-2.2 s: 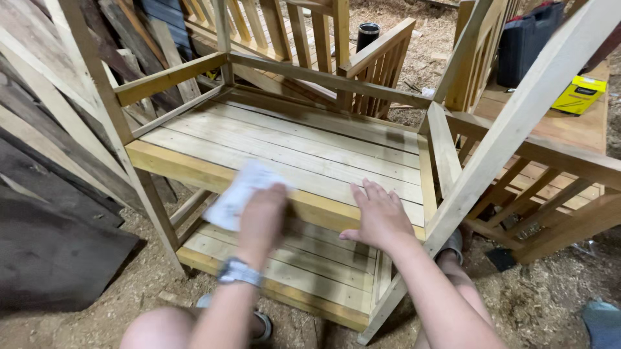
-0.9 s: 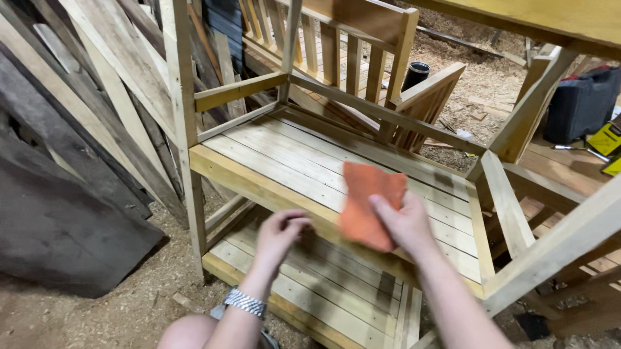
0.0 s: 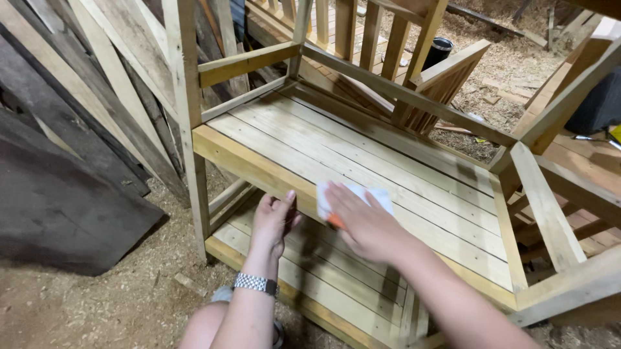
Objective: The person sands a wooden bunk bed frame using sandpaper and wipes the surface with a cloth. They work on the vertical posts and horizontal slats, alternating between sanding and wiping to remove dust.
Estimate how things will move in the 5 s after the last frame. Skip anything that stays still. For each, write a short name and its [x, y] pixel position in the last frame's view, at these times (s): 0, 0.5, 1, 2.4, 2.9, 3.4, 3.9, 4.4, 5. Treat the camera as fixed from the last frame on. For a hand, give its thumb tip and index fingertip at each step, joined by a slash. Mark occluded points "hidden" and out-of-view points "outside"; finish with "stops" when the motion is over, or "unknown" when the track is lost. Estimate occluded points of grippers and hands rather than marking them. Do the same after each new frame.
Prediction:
orange sandpaper sheet with white backing: [353, 202] [333, 192] [322, 182] [325, 188] [315, 181] [317, 181] [305, 171] [288, 161] [291, 165]
left hand: [293, 192]/[286, 198] [296, 192]/[290, 194] [293, 194]/[295, 192] [297, 200]/[238, 165] [292, 198]/[238, 160] stops
right hand: [343, 230]/[328, 189] [320, 218]/[304, 178] [303, 205]/[294, 170] [302, 212]/[294, 172] [297, 207]/[287, 169] [306, 208]/[289, 173] [287, 195]/[284, 154] [261, 177]/[260, 142] [270, 185]/[262, 148]

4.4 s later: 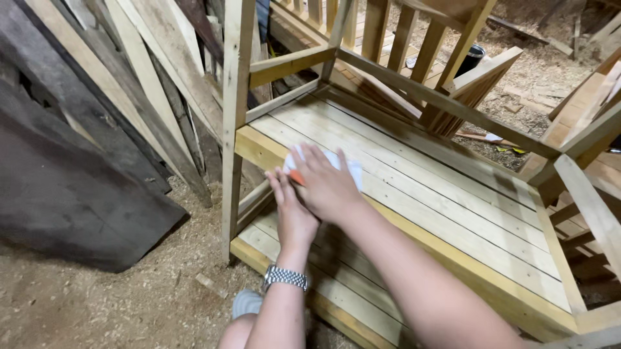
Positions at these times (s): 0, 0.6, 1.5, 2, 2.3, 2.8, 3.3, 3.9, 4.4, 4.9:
orange sandpaper sheet with white backing: [323, 168] [326, 171] [384, 210] [430, 229] [422, 233] [410, 229] [386, 213] [353, 190] [346, 186] [387, 215]
left hand: [330, 199]/[274, 167] [326, 198]/[274, 165] [333, 200]/[273, 168] [333, 198]/[269, 169] [333, 198]/[270, 167] [336, 199]/[272, 169] [333, 200]/[274, 168] [317, 201]/[281, 162] [318, 207]/[282, 171] [339, 202]/[276, 168]
right hand: [296, 183]/[295, 147] [304, 191]/[297, 153] [360, 223]/[352, 194] [416, 241]/[401, 206] [387, 241]/[387, 203] [385, 253]/[382, 215] [358, 232]/[358, 200] [326, 204]/[320, 183] [317, 203]/[309, 177] [359, 229]/[359, 200]

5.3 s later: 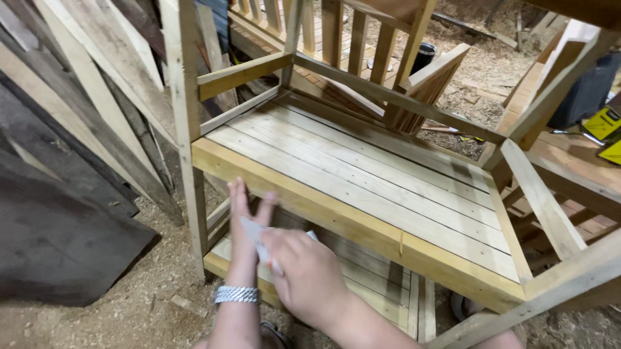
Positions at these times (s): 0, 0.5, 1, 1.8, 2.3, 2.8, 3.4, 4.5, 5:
orange sandpaper sheet with white backing: [264, 241] [267, 216] [242, 198] [198, 177] [179, 170] [178, 165] [177, 172] [173, 172] [170, 178]
left hand: [274, 191]/[238, 174] [251, 194]/[253, 188] [265, 201]/[261, 170] [226, 184]/[230, 161] [220, 162]/[217, 162] [213, 157]/[212, 151] [225, 160]/[217, 160] [229, 163]/[207, 147] [238, 164]/[222, 167]
right hand: [275, 264]/[266, 240] [294, 185]/[294, 177] [294, 210]/[293, 165] [283, 216]/[286, 164] stops

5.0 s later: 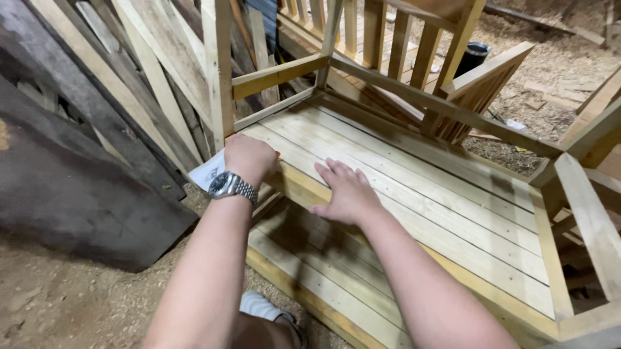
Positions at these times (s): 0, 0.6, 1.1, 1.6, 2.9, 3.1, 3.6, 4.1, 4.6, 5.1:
orange sandpaper sheet with white backing: [213, 170] [227, 160] [223, 154] [226, 160] [224, 155] [235, 158] [234, 158] [226, 159] [236, 166] [237, 169]
left hand: [274, 161]/[260, 163] [245, 155]/[250, 144] [245, 154]/[243, 158] [248, 155]/[250, 152] [251, 155]/[251, 154] [258, 154]/[260, 151] [254, 158]/[254, 152] [248, 156]/[250, 149] [251, 164]/[254, 146] [246, 164]/[251, 143]

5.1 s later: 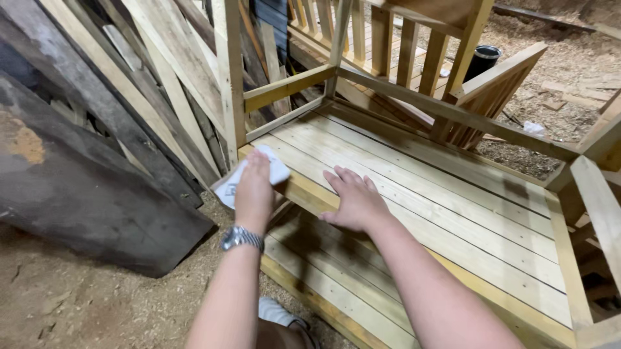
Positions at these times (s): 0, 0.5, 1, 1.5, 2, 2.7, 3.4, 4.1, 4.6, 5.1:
orange sandpaper sheet with white backing: [249, 176] [241, 175] [251, 181] [242, 180] [241, 198] [241, 185] [242, 184] [232, 180] [236, 180] [265, 196]
left hand: [258, 171]/[262, 151] [254, 170]/[250, 149] [260, 175]/[260, 155] [257, 175]/[257, 161] [247, 191]/[249, 166] [255, 184]/[261, 160] [259, 181]/[261, 161] [249, 170]/[252, 151] [258, 177]/[264, 159] [283, 199]/[290, 178]

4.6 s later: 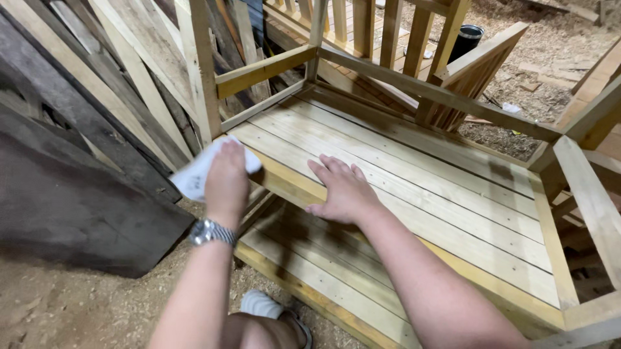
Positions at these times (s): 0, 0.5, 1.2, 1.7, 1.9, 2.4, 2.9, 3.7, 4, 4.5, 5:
orange sandpaper sheet with white backing: [213, 170] [245, 186] [237, 174] [188, 183] [212, 176] [260, 194] [272, 201] [259, 174] [244, 154] [246, 159] [246, 174]
left hand: [237, 166]/[242, 147] [264, 188]/[271, 166] [254, 171]/[260, 152] [221, 175]/[223, 156] [237, 175]/[238, 160] [270, 202]/[276, 167] [269, 216]/[278, 185] [277, 151]/[245, 153] [256, 142]/[223, 145] [253, 143]/[221, 150] [259, 146]/[226, 150]

